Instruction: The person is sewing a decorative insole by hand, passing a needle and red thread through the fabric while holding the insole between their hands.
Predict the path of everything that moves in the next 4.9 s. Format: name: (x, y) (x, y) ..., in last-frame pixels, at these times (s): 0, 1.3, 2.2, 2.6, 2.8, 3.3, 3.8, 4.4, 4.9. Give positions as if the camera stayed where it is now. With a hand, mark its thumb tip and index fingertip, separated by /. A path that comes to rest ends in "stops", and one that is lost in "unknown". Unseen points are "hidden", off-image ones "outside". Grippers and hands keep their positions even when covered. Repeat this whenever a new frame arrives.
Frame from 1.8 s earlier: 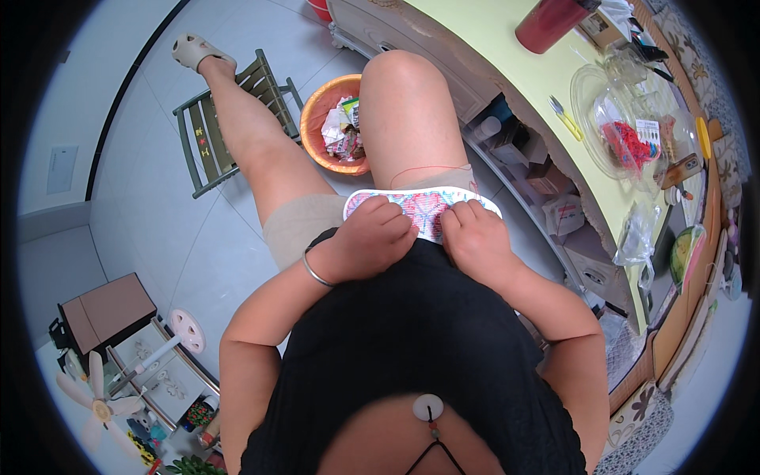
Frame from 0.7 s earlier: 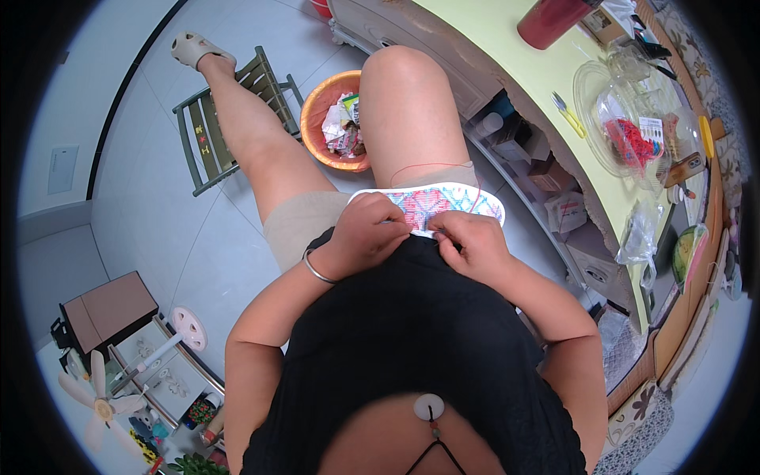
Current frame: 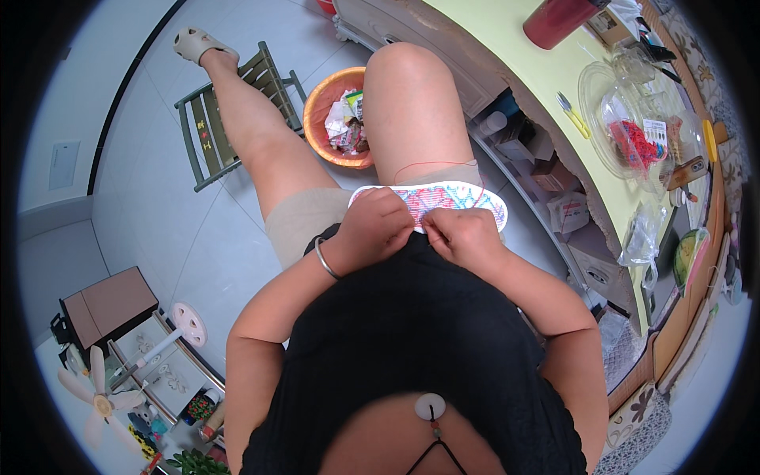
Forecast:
colorful embroidered insole: (430, 202) (430, 209) (331, 127) (303, 124) (267, 128) (339, 138) (364, 138) (341, 136) (355, 134)
needle with red thread: (419, 222) hidden hidden hidden (693, 233) (619, 203) (392, 158) (370, 156) (410, 112)
left hand: (407, 227)/(407, 224) (411, 230)/(415, 228) (310, 140)/(313, 138) (282, 139)/(284, 136) (252, 146)/(254, 143) (304, 158)/(310, 153) (325, 170)/(332, 156) (319, 167)/(325, 154) (325, 165)/(331, 158)
right hand: (429, 227)/(435, 226) (485, 202)/(490, 209) (705, 198)/(700, 173) (713, 221)/(713, 200) (715, 240)/(719, 230) (585, 172)/(582, 162) (394, 147)/(405, 156) (377, 139)/(378, 138) (413, 109)/(410, 100)

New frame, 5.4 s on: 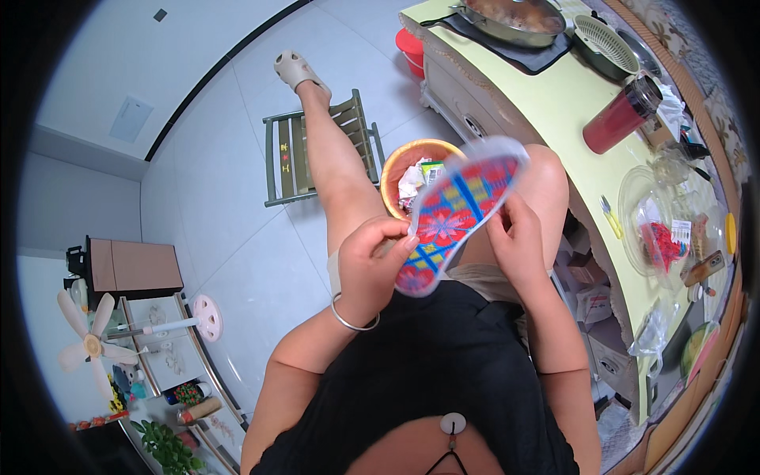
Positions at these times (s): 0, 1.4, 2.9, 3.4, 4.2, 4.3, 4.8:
colorful embroidered insole: (454, 220) (407, 219) (454, 234) (457, 237) (364, 235) (364, 236) (370, 237)
needle with red thread: hidden (485, 221) hidden hidden (411, 250) stops
left hand: (413, 242)/(412, 230) (388, 234)/(394, 228) (424, 248)/(427, 244) (427, 250)/(432, 244) (400, 235)/(397, 257) (401, 235)/(399, 258) (406, 239)/(402, 263)
right hand: (482, 212)/(487, 199) (493, 222)/(480, 215) (448, 244)/(447, 221) (452, 245)/(450, 219) (432, 260)/(431, 252) (433, 260)/(432, 254) (438, 264)/(436, 254)

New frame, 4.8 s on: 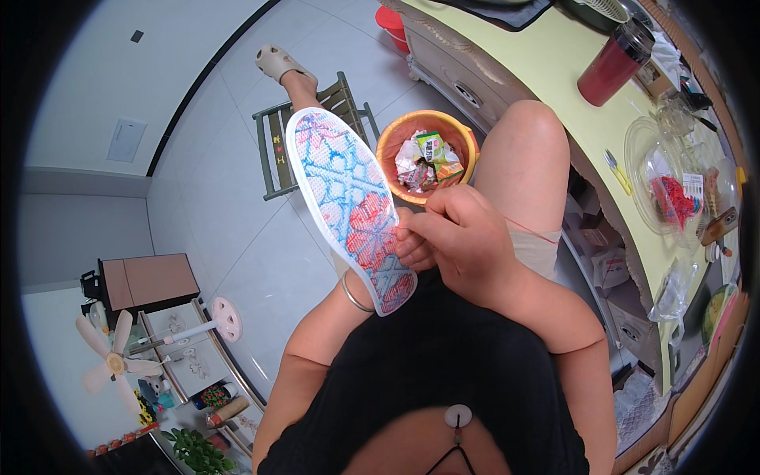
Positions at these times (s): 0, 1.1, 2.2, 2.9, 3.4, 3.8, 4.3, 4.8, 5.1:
colorful embroidered insole: (356, 216) (466, 228) (363, 219) (373, 222) (463, 225) (466, 231) stops
needle with red thread: (400, 227) hidden (409, 235) (416, 239) hidden hidden hidden hidden hidden
left hand: (395, 214)/(393, 238) (433, 241)/(436, 236) (398, 220)/(399, 243) (405, 224)/(407, 247) (431, 238)/(436, 235) (434, 248)/(436, 244) stops
right hand: (428, 235)/(423, 225) (457, 220)/(458, 191) (437, 238)/(426, 237) (441, 240)/(432, 235) (454, 215)/(451, 193) (455, 218)/(451, 195) (457, 216)/(451, 199) stops

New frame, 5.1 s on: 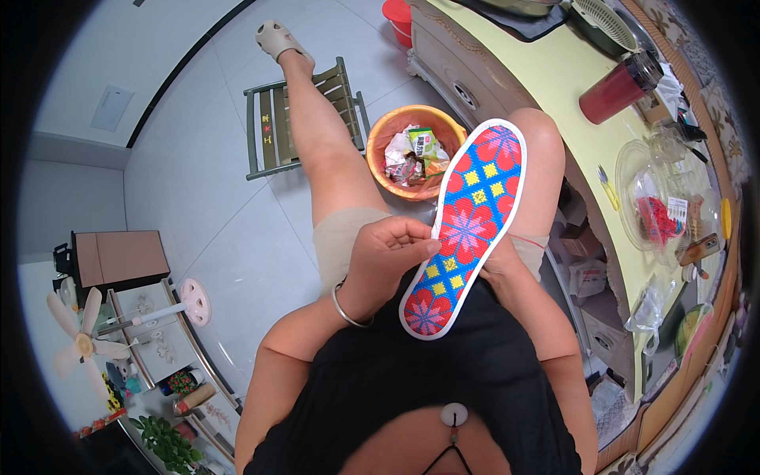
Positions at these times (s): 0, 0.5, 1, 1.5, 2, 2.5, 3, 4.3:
colorful embroidered insole: (464, 229) (466, 229) (462, 227) (442, 217) (368, 210) (370, 211) (449, 221) (437, 194)
left hand: (436, 245)/(437, 238) (435, 246)/(436, 239) (433, 244)/(433, 238) (425, 231)/(431, 235) (406, 220)/(406, 240) (406, 220)/(407, 241) (424, 229)/(432, 231) (410, 210)/(411, 208)
right hand: (453, 216)/(448, 200) (452, 219)/(446, 201) (447, 218)/(446, 200) (444, 234)/(445, 223) (432, 234)/(438, 231) (435, 234)/(442, 232) (442, 220)/(443, 215) (488, 200)/(497, 184)

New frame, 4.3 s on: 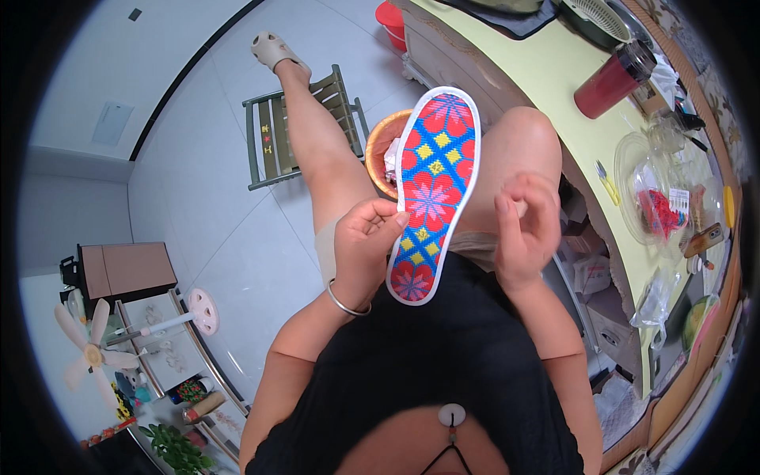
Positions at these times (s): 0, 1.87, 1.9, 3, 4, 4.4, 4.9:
colorful embroidered insole: (432, 198) (435, 214) (443, 217) (465, 227) (470, 285) stops
left hand: (406, 215)/(408, 213) (385, 243)/(385, 232) (390, 244)/(391, 234) (406, 248)/(415, 244) (423, 265)/(430, 269) (421, 266)/(431, 267) (421, 273)/(434, 276)
right hand: (483, 202)/(490, 186) (604, 227)/(603, 213) (574, 226)/(574, 208) (499, 197)/(485, 173) (448, 256)/(446, 253) (455, 267)/(448, 261) (466, 263)/(455, 259)

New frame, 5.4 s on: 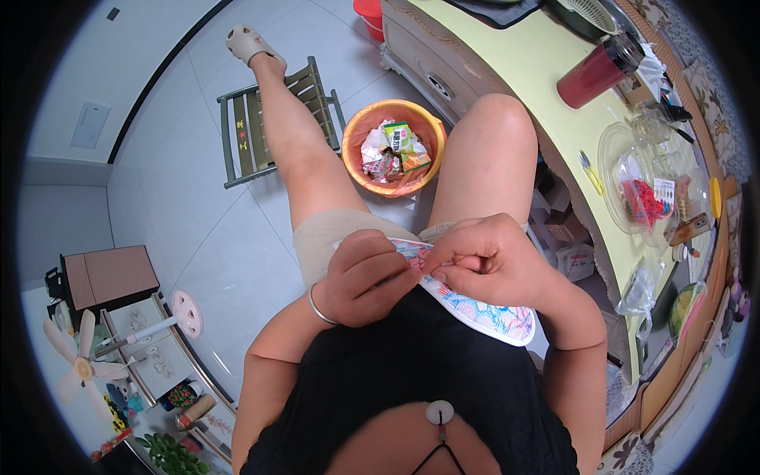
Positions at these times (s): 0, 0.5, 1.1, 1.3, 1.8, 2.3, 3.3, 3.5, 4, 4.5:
colorful embroidered insole: (448, 290) (446, 289) (446, 297) (445, 298) (431, 206) (411, 193) (409, 193) (411, 190) (420, 184) (421, 194)
needle with red thread: (425, 271) (429, 265) (427, 283) (457, 257) (522, 193) (420, 208) (392, 213) (392, 213) hidden hidden
left hand: (404, 275)/(416, 272) (403, 278)/(419, 280) (400, 279)/(415, 277) (400, 280)/(416, 277) (390, 228)/(388, 220) (385, 211)/(385, 202) (381, 217)/(381, 207) (385, 218)/(381, 207) (381, 226)/(379, 214) (383, 238)/(379, 222)
right hand: (447, 273)/(433, 268) (447, 270)/(433, 265) (449, 287)/(430, 281) (453, 289)/(433, 283) (546, 174)/(536, 164) (426, 217)/(426, 208) (403, 220)/(403, 214) (404, 218)/(405, 213) (407, 224)/(405, 221) (406, 236)/(399, 228)

